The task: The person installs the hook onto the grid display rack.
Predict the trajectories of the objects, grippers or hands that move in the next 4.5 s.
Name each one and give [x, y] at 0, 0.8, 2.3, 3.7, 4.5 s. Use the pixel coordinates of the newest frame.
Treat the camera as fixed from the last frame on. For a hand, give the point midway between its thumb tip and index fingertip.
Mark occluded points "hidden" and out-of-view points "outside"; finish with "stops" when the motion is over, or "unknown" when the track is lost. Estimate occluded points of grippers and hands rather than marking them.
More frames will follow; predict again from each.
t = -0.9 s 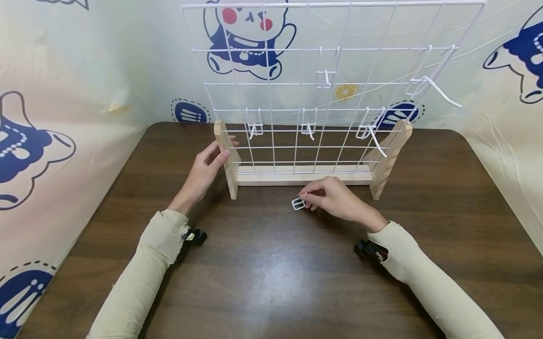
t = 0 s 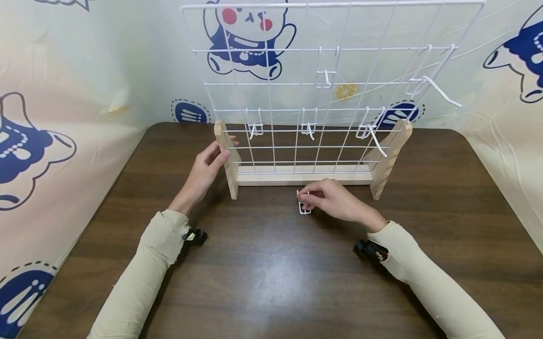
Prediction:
small white wire hook: [304, 204] [312, 187] [334, 154] [331, 158] [331, 157]
right hand: [291, 200] [302, 185] [325, 162] [321, 171] [318, 181]

